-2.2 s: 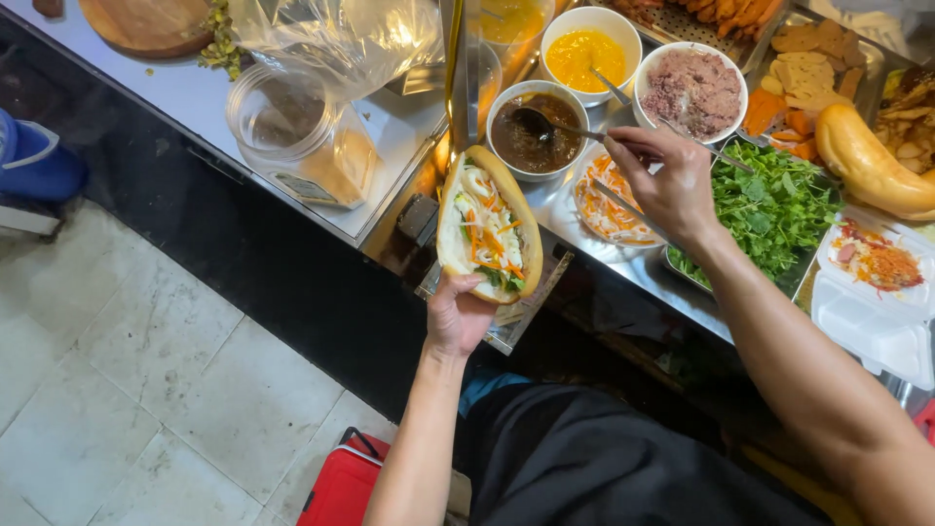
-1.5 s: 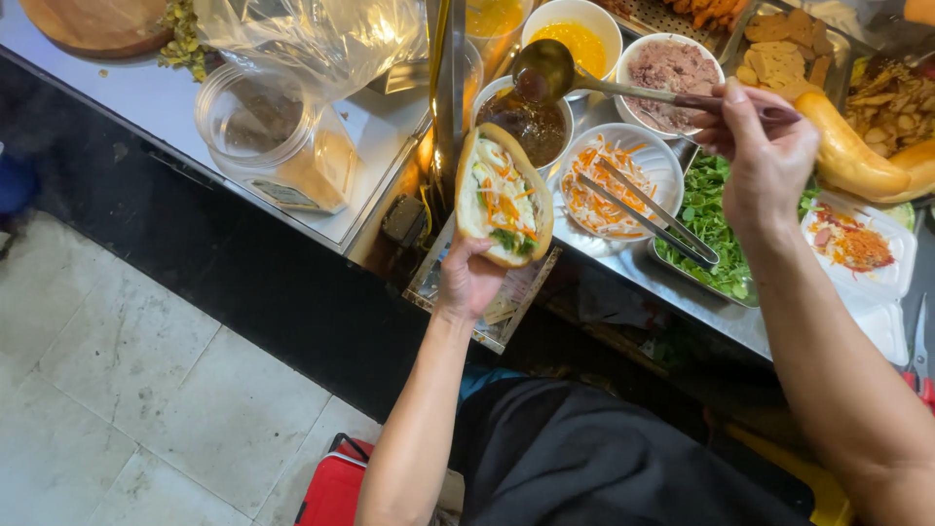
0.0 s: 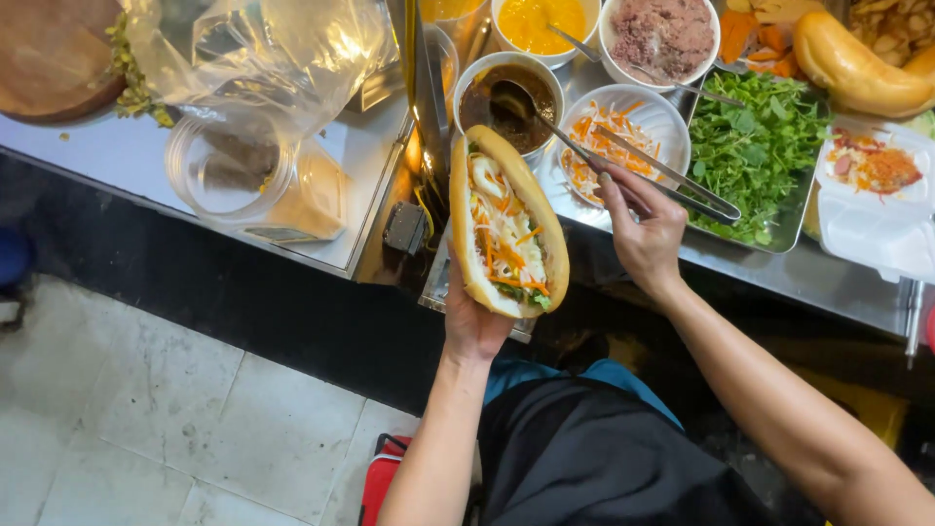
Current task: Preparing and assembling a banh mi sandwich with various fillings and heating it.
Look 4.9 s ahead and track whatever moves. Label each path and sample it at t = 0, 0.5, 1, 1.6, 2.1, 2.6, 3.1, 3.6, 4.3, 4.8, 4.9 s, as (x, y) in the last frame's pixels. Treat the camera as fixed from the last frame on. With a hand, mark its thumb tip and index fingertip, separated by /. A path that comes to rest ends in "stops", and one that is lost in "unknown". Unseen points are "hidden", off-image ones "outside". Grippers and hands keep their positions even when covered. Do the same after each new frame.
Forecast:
filled banh mi sandwich: (507, 222) (671, 228) outside outside outside outside hidden hidden hidden hidden hidden
metal tongs: (665, 178) (665, 178) (665, 178) (665, 178) (665, 178) (665, 178) (665, 178) (665, 178) (665, 178) (665, 178) (678, 160)
left hand: (452, 247)/(477, 211) (671, 244)/(677, 208) outside outside outside outside outside outside (799, 325)/(773, 306) (702, 205)/(695, 211) (731, 239)/(729, 237)
right hand: (600, 182)/(606, 162) (732, 270)/(747, 223) outside outside outside outside outside outside (866, 240)/(859, 235) (749, 197)/(732, 181) (737, 215)/(725, 184)

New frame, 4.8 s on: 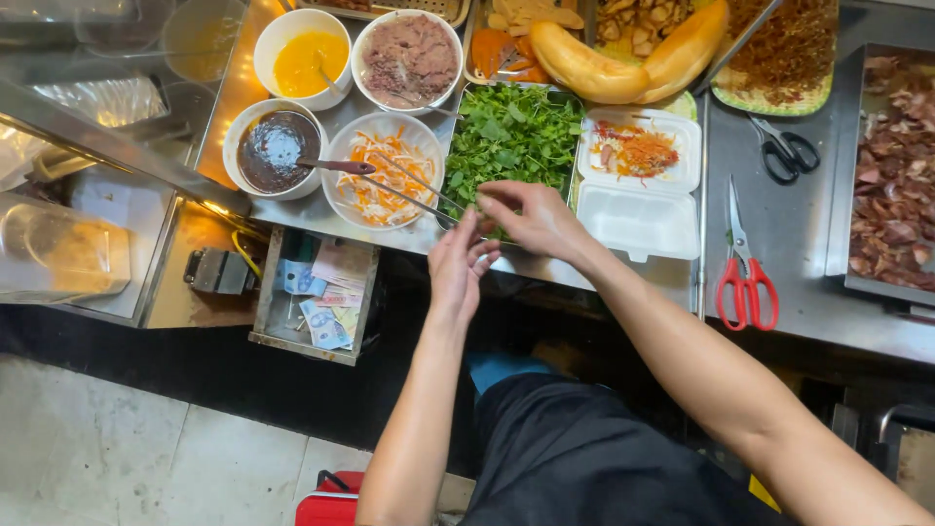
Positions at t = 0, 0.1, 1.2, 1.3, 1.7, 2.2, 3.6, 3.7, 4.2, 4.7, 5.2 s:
flat toasted bread with grill marks: outside outside outside outside outside outside outside outside (799, 147) (673, 134) (720, 183)
metal tongs: (413, 188) (432, 184) outside outside outside (770, 516) outside (916, 490) (628, 241) (564, 212) (568, 217)
red-handled scissors: (742, 263) (742, 263) (742, 263) (742, 263) (742, 263) (742, 263) (742, 263) (742, 263) (742, 263) (805, 273) (896, 260)
left hand: (474, 216)/(482, 221) (508, 242)/(512, 239) (895, 492)/(866, 467) (899, 506)/(876, 481) (851, 477)/(891, 483) outside (913, 466)/(902, 459) outside (690, 266)/(687, 259) (558, 220)/(557, 233) (566, 210)/(553, 230)
right hand: (489, 205)/(486, 191) (473, 226)/(479, 195) outside outside outside outside outside outside (775, 314)/(777, 287) (806, 301)/(806, 291) (913, 291)/(867, 252)

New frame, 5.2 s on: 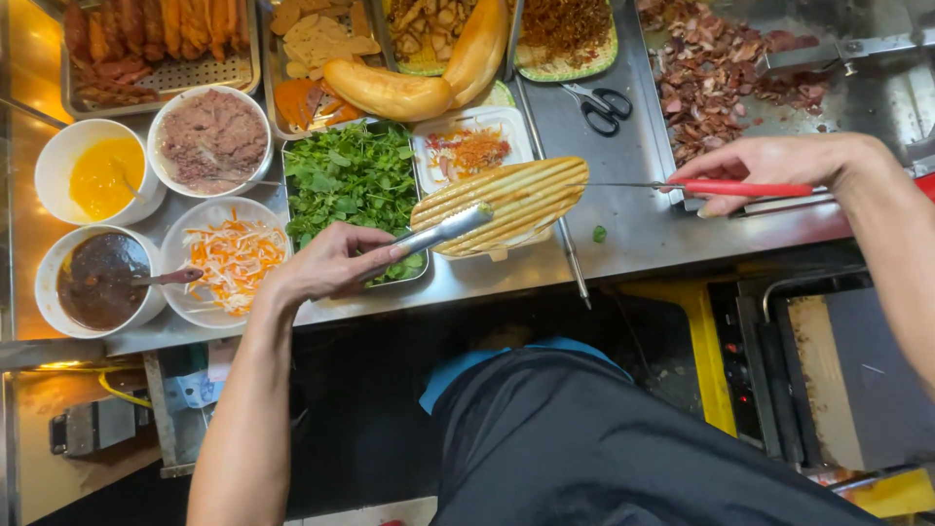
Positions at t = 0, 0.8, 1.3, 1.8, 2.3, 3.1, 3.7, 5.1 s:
flat toasted bread with grill marks: (500, 207) (497, 149) (521, 170) (491, 163) (488, 208) (482, 216) (487, 204) (466, 211)
metal tongs: (428, 237) (442, 172) (473, 188) (439, 186) (460, 261) (459, 265) (467, 254) (460, 254)
red-handled scissors: (698, 187) (627, 218) (593, 221) (590, 216) (575, 244) (570, 261) (563, 254) (544, 247)
left hand: (398, 255)/(397, 276) (434, 186)/(443, 183) (464, 196)/(474, 200) (431, 193)/(440, 198) (455, 261)/(473, 266) (457, 267)/(470, 266) (459, 253)/(476, 256) (457, 253)/(468, 253)
right hand: (709, 218)/(672, 191) (640, 242)/(617, 233) (595, 233)/(603, 244) (594, 232)/(615, 245) (575, 248)/(564, 266) (569, 264)/(563, 284) (565, 256)/(557, 279) (542, 254)/(541, 275)

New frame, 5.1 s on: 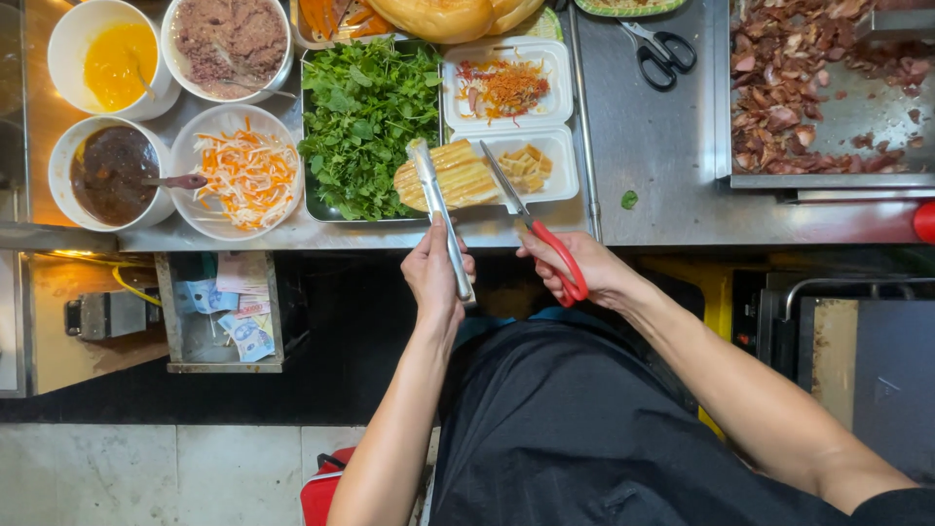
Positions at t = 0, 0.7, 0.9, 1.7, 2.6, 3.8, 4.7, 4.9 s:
flat toasted bread with grill marks: (449, 177) (460, 177) (444, 173) (488, 165) (483, 176) (471, 149) (459, 165) (471, 160)
metal tongs: (441, 221) (464, 219) (448, 215) (471, 205) (432, 198) (462, 202) (453, 209) (473, 208)
red-handled scissors: (533, 226) (527, 220) (527, 223) (550, 228) (563, 221) (536, 224) (537, 238) (530, 227)
left hand: (437, 220)/(451, 220) (458, 216)/(480, 243) (443, 210)/(463, 224) (468, 203)/(490, 230) (431, 193)/(443, 222) (448, 195)/(476, 217) (448, 204)/(469, 211) (468, 203)/(486, 206)
right hand: (525, 237)/(523, 257) (521, 229)/(517, 250) (521, 233)/(518, 254) (542, 231)/(531, 252) (560, 239)/(584, 253) (533, 236)/(528, 255) (532, 242)/(532, 266) (528, 235)/(531, 261)

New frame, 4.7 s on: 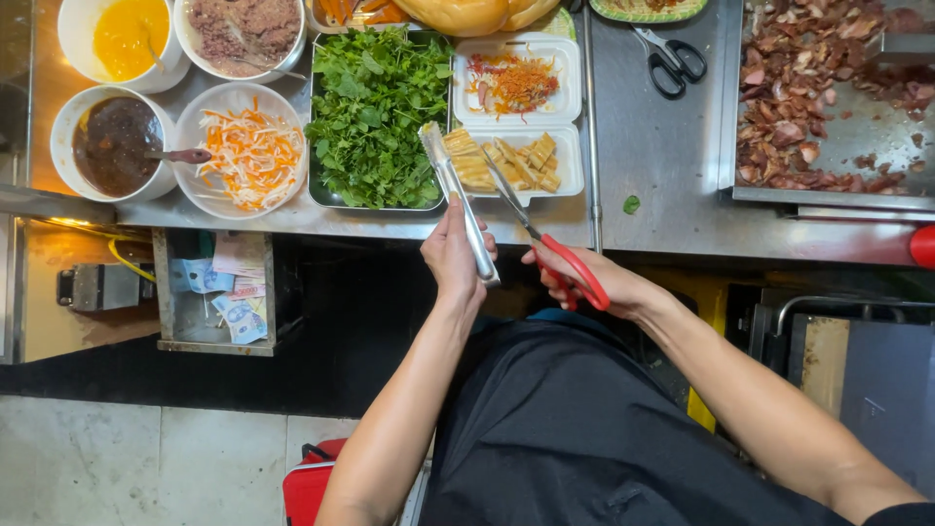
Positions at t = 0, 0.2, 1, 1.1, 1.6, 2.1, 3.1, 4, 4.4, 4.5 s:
flat toasted bread with grill marks: (466, 158) (478, 153) (480, 161) (475, 158) (491, 153) (512, 163) (512, 163) (512, 163) (483, 168) (483, 171)
metal tongs: (459, 203) (478, 203) (477, 209) (472, 200) (480, 196) (470, 253) (421, 196) (623, 115) (596, 45) (601, 44)
red-handled scissors: (542, 237) (536, 225) (534, 215) (540, 216) (534, 214) (529, 220) (632, 233) (622, 205) (618, 194) (618, 194)
white foam clamshell box: (517, 118) (517, 118) (517, 118) (517, 118) (517, 118) (517, 118) (517, 118) (517, 118) (490, 125) (492, 127)
left hand: (453, 197)/(475, 206) (474, 197)/(491, 202) (472, 203)/(493, 216) (465, 197)/(484, 203) (473, 190)/(499, 217) (468, 253)/(483, 257) (414, 218)/(421, 237) (464, 143)/(462, 125) (433, 193)/(423, 178) (432, 194)/(425, 177)
right hand: (537, 240)/(536, 264) (534, 233)/(535, 259) (527, 227)/(535, 249) (534, 227)/(535, 251) (529, 218)/(532, 244) (521, 229)/(535, 251) (620, 263)/(642, 247) (587, 165)/(591, 178) (538, 99)/(560, 103) (541, 103)/(566, 104)

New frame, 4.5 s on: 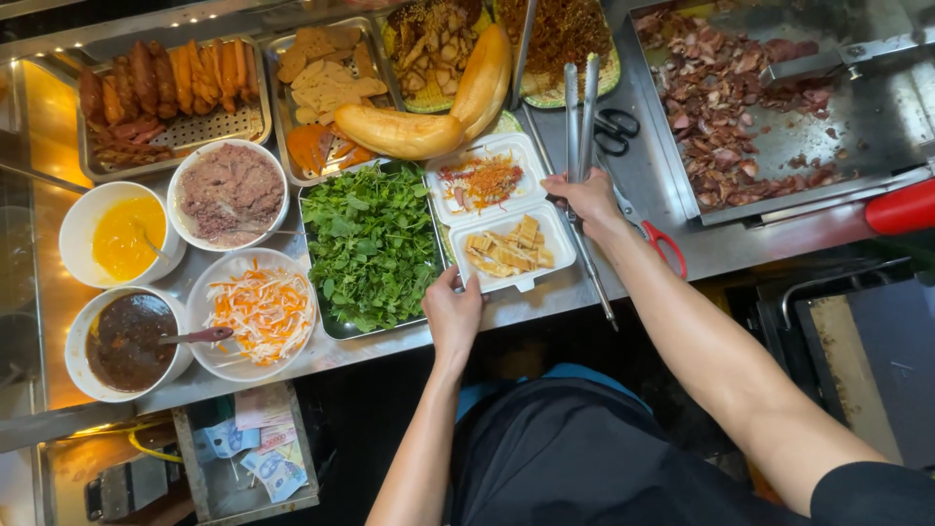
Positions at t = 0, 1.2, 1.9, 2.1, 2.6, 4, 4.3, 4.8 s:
flat toasted bread with grill marks: (508, 250) (601, 172) (601, 178) (604, 175) (605, 181) (615, 177) stops
metal tongs: (580, 129) (679, 190) (680, 202) (661, 220) (660, 218) (804, 191) stops
white foam clamshell box: (500, 212) (593, 139) (591, 141) (594, 140) (596, 143) (615, 136) stops
red squeeze bottle: (903, 207) (903, 207) (903, 207) (903, 207) (903, 207) outside (926, 118) (693, 140)
left hand: (475, 279)/(462, 266) (564, 204)/(552, 196) (564, 210)/(550, 194) (565, 211)/(550, 194) (565, 209)/(551, 192) (571, 211)/(554, 200) (578, 213)/(565, 204) (585, 211)/(575, 199)
right hand: (542, 183)/(562, 180) (704, 218)/(696, 191) (691, 237)/(693, 206) (688, 257)/(688, 227) (680, 258)/(683, 228) outside (856, 151)/(934, 106) (667, 162)/(703, 129)

